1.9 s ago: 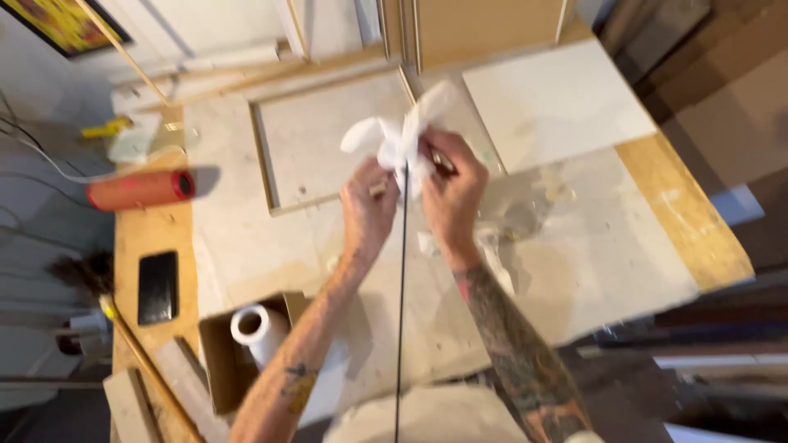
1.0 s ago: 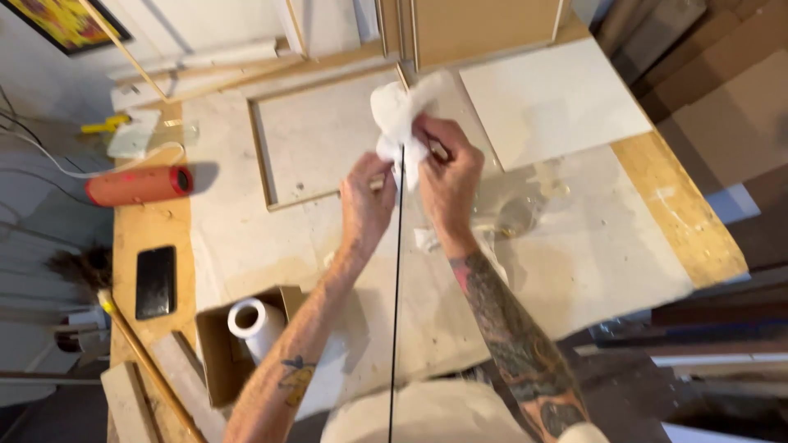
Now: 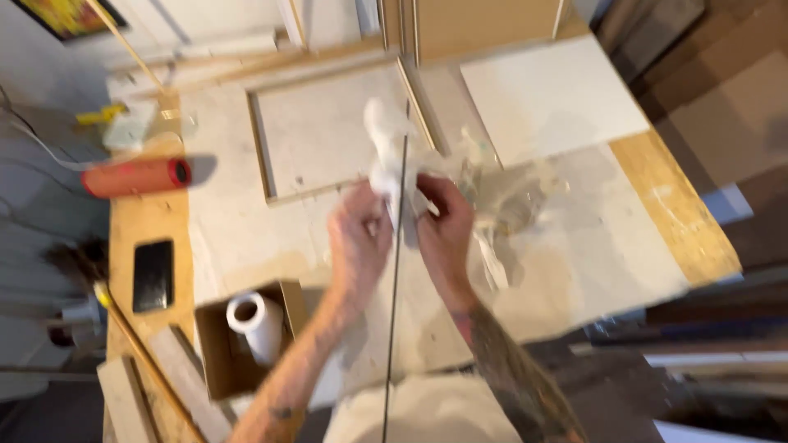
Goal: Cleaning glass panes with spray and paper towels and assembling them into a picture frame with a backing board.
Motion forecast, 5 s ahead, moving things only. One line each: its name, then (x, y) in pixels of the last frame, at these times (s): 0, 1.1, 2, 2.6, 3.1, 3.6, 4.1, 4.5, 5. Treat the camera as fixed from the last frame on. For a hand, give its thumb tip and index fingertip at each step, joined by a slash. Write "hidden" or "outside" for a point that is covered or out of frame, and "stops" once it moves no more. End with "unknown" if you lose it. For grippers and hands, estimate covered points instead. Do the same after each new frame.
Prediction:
white paper towel: (387, 154) (364, 332) (371, 252) (381, 258) (386, 239) (386, 215) (388, 184) (383, 184) (382, 149)
white paper towel: (419, 178) (428, 274) (413, 312) (434, 298) (428, 269) (427, 246) (426, 232) (418, 223) (422, 213)
left hand: (392, 199)/(403, 188) (380, 353)/(379, 364) (383, 299)/(387, 302) (390, 286)/(395, 293) (393, 265)/(401, 275) (396, 256)/(403, 267) (396, 239)/(402, 246) (396, 216)/(401, 219) (395, 195)/(403, 189)
right hand: (418, 202)/(415, 173) (417, 311)/(426, 310) (416, 317)/(423, 320) (426, 305)/(435, 307) (421, 277)/(430, 275) (417, 253)/(424, 248) (421, 233)/(426, 231) (417, 215)/(424, 210) (425, 203)/(425, 181)

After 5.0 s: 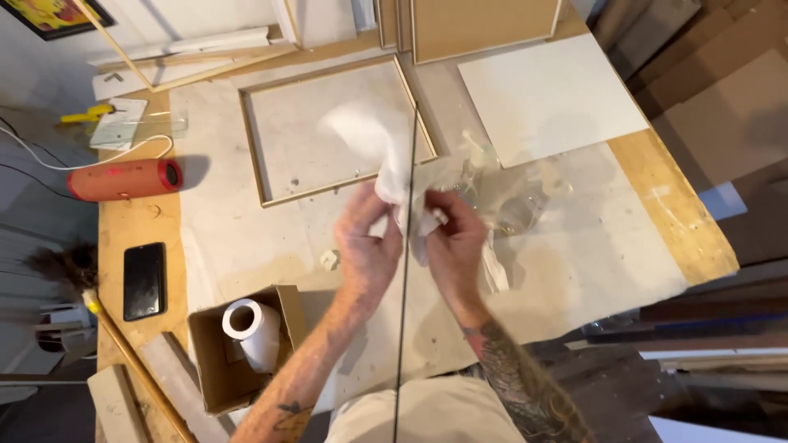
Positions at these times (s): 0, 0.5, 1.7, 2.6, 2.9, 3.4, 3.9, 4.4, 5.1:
clear glass pane: (406, 252) (401, 261) (394, 257) (375, 303) (381, 310) (393, 287) (377, 279) (280, 431) outside
white paper towel: (383, 154) (393, 133) (389, 122) (346, 345) (348, 418) (362, 410) (346, 427) outside outside
white paper towel: (425, 219) (423, 176) (420, 147) (403, 286) (433, 254) (410, 169) (397, 168) (318, 192) (305, 289)
left hand: (397, 201)/(405, 196) (399, 179)/(407, 169) (393, 171)/(401, 163) (362, 381)/(358, 389) outside (389, 439)/(359, 424) (376, 437)/(351, 438) outside outside
right hand: (427, 209)/(427, 187) (427, 186)/(422, 157) (427, 175)/(421, 144) (396, 321)/(401, 321) (432, 264)/(431, 247) (417, 171)/(407, 172) (407, 175)/(396, 171) (331, 195)/(313, 189) (336, 297)/(297, 283)

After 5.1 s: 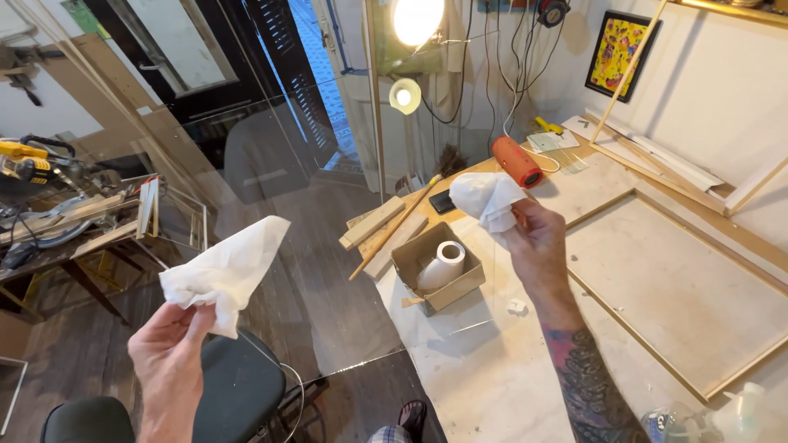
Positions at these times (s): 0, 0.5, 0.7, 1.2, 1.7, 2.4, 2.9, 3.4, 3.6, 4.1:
clear glass pane: (351, 221) (384, 225) (427, 228) (499, 286) (505, 313) (460, 292) (460, 298) (459, 296) (462, 300) (507, 317)
white paper towel: (225, 273) (280, 255) (315, 246) (404, 286) (408, 294) (401, 275) (404, 277) (399, 277) (406, 280) (410, 293)
white paper towel: (486, 197) (551, 191) (592, 194) (622, 292) (621, 320) (495, 243) (460, 251) (448, 254) (441, 261) (560, 273)
left hand: (210, 307)/(202, 295) (267, 289)/(257, 264) (308, 278)/(301, 252) (393, 314)/(389, 297) (405, 310)/(404, 294) (396, 291)/(399, 279) (397, 293)/(399, 280) (397, 294)/(398, 284) (402, 299)/(401, 291) (406, 307)/(407, 296)
right hand: (488, 212)/(488, 196) (549, 204)/(554, 183) (587, 209)/(594, 188) (627, 310)/(626, 292) (626, 331)/(629, 317) (507, 267)/(497, 241) (467, 266)/(463, 257) (453, 264)/(448, 259) (448, 268)/(445, 262) (574, 279)/(570, 276)

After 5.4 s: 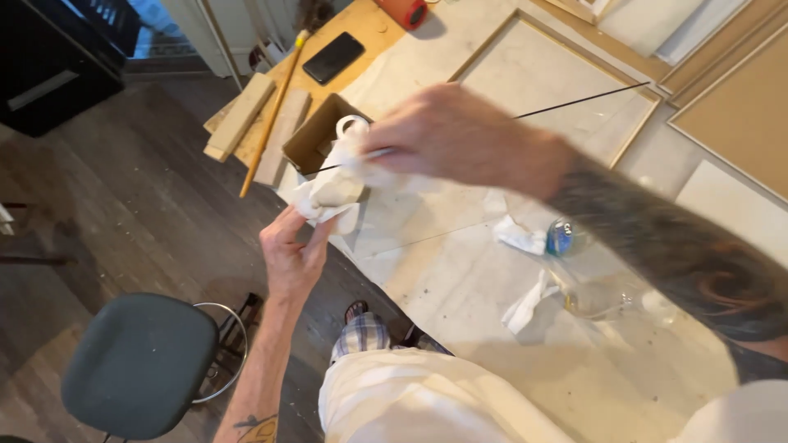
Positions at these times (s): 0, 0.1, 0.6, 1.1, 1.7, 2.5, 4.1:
clear glass pane: (437, 191) (435, 189) (460, 190) (434, 188) (425, 194) (466, 182) hidden
white paper towel: (330, 191) (335, 186) (331, 192) (332, 191) (282, 203) (435, 80) hidden
white paper towel: (363, 160) (484, 140) (436, 139) (599, 81) (498, 103) (503, 104) (630, 184)
thin wooden picture frame: (548, 105) (548, 105) (548, 105) (548, 105) (548, 105) (548, 105) (567, 90)
left hand: (337, 213)/(329, 195) (337, 217)/(329, 196) (333, 217)/(324, 198) (338, 216)/(331, 207) (252, 213)/(270, 201) (427, 110)/(424, 117) unknown
right hand: (387, 160)/(395, 156) (493, 137)/(481, 128) (458, 141)/(459, 144) (609, 86)/(600, 56) (520, 124)/(511, 104) (522, 125)/(534, 122) (618, 153)/(630, 167)

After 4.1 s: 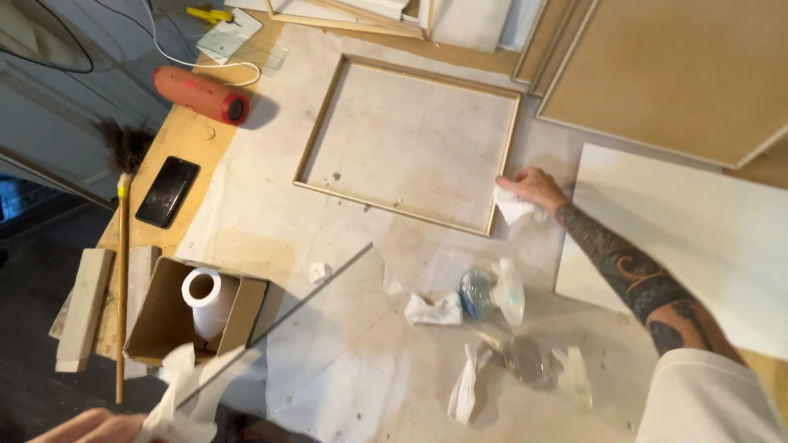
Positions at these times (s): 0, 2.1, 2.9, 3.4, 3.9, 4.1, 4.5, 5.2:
clear glass pane: hidden hidden hidden (245, 135) (262, 124) (267, 123) (340, 141) (403, 146)
white paper towel: hidden hidden hidden (253, 63) (266, 89) (244, 95) (314, 192) (343, 197)
white paper towel: (517, 206) (444, 185) (455, 182) (351, 142) (326, 101) (379, 122) (513, 131) (473, 104)
thin wooden picture frame: (410, 141) (296, 157) (317, 159) (229, 123) (142, 115) (200, 113) (287, 124) (385, 136)
right hand: (490, 182)/(512, 183) (407, 123)/(419, 90) (431, 123)/(455, 168) (283, 54)/(343, 22) outside/(281, 16) outside/(346, 22) (445, 58)/(445, 53) (409, 35)/(434, 1)

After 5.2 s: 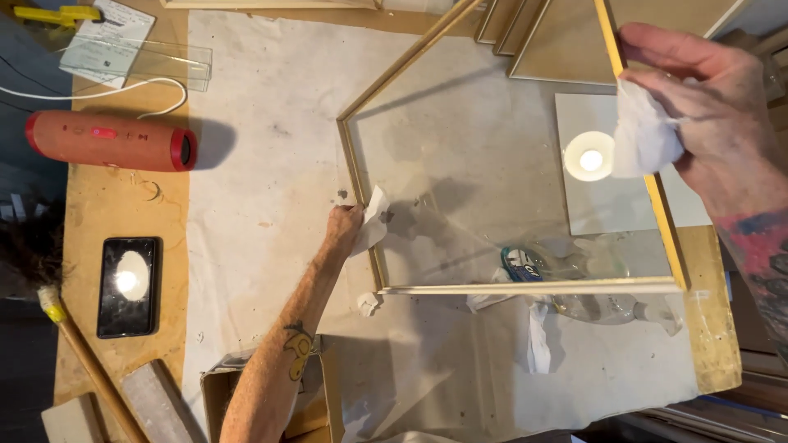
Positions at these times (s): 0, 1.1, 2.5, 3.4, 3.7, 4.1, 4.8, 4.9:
clear glass pane: (492, 166) (427, 140) (413, 160) stops
white paper towel: (371, 221) (329, 208) (404, 299) stops
white paper towel: (644, 129) (525, 106) (449, 282) stops
thin wooden picture frame: (492, 166) (427, 140) (413, 160) stops
white backing board: (622, 166) (622, 166) (622, 166) (644, 160) (619, 163) outside outside outside
left hand: (358, 210)/(367, 221) (323, 188)/(320, 194) (490, 341)/(498, 344) (586, 187)/(554, 176) (546, 164)/(528, 163) (721, 61)/(688, 63) (710, 29)/(733, 15) (615, 71)/(635, 49)
right hand: (616, 77)/(626, 29) (530, 86)/(530, 85) outside (708, 183)/(711, 186) (694, 188)/(694, 188) outside outside outside

